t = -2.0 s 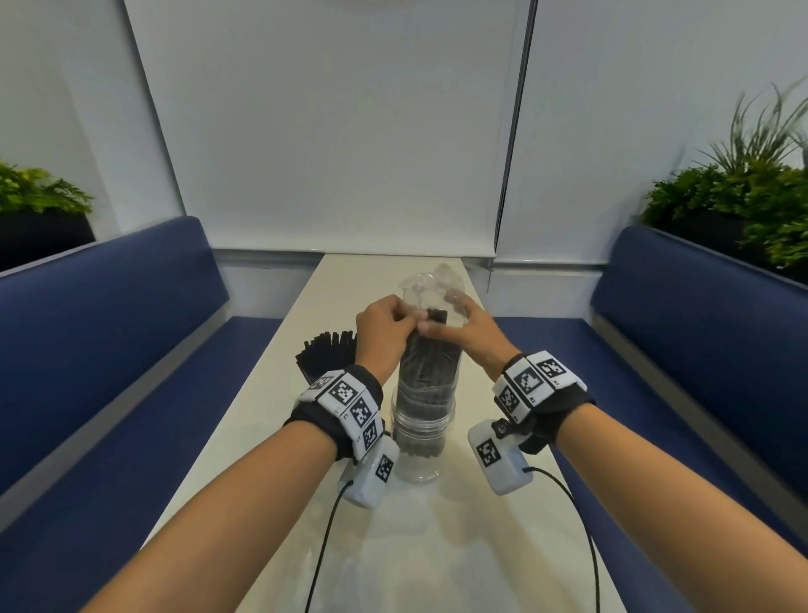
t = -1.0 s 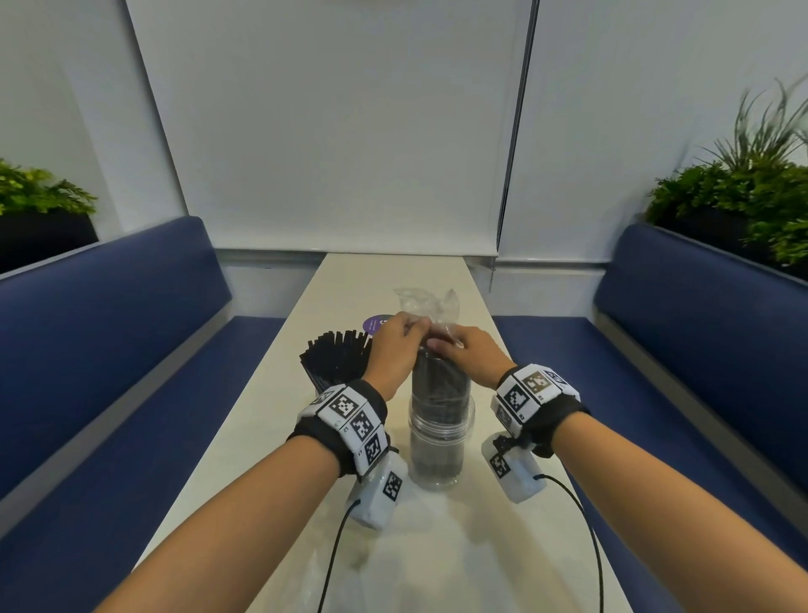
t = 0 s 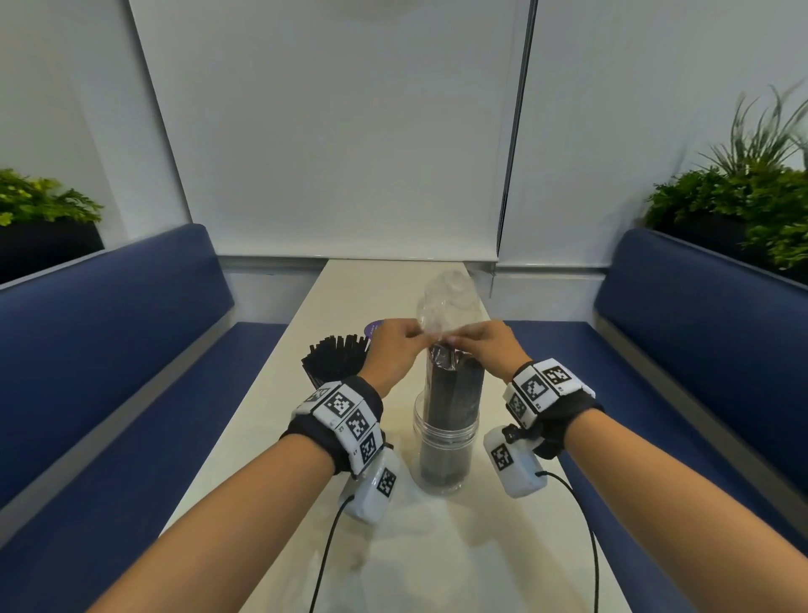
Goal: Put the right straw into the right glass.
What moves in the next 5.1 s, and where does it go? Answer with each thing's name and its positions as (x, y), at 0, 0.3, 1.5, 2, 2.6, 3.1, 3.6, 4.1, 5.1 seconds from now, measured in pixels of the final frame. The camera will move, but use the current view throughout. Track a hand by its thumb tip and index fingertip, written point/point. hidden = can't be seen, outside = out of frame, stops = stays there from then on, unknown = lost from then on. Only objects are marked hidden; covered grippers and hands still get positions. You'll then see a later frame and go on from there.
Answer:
bundle of black straws: (449, 409) (446, 409) (447, 404) (444, 400) (442, 396) (441, 397) (437, 398) (441, 384) (438, 405)
clear plastic package: (451, 331) (443, 329) (439, 324) (433, 314) (437, 321) (444, 304) (439, 314) (436, 296) (481, 316)
left hand: (442, 329)/(439, 326) (428, 315)/(435, 318) (455, 332)/(438, 333) (446, 330)/(439, 335) (457, 340)/(449, 355) (443, 311)/(444, 319) (417, 329)/(418, 348) (437, 315)/(422, 334) (448, 315)/(438, 343)
right hand: (445, 337)/(444, 331) (435, 337)/(448, 314) (462, 334)/(457, 330) (438, 375)/(481, 313) (436, 384)/(463, 323) (456, 341)/(454, 334) (424, 381)/(471, 322) (426, 406)/(460, 334) (427, 348)/(433, 360)

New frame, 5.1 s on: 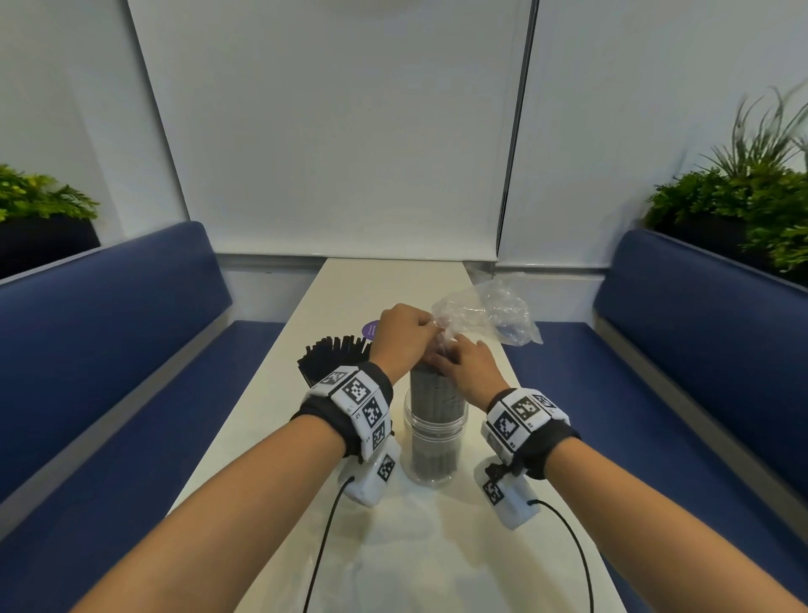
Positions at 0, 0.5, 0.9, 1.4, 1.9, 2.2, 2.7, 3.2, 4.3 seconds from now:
clear plastic package: (480, 319) (453, 293) (446, 284) (446, 272) (414, 262) (374, 273) (302, 452) (342, 504) (342, 504)
left hand: (446, 317)/(436, 345) (430, 298)/(433, 305) (427, 285)/(430, 289) (429, 270)/(433, 274) (397, 264)/(378, 230) (370, 264)/(305, 267) (301, 463)/(305, 452) (314, 539)/(279, 469) (465, 403)/(424, 351)
right hand: (425, 351)/(431, 362) (417, 360)/(432, 358) (413, 347)/(437, 316) (428, 357)/(434, 331) (460, 286)/(464, 278) (460, 280)/(451, 251) (377, 458)/(368, 405) (413, 563)/(384, 555) (432, 380)/(447, 344)

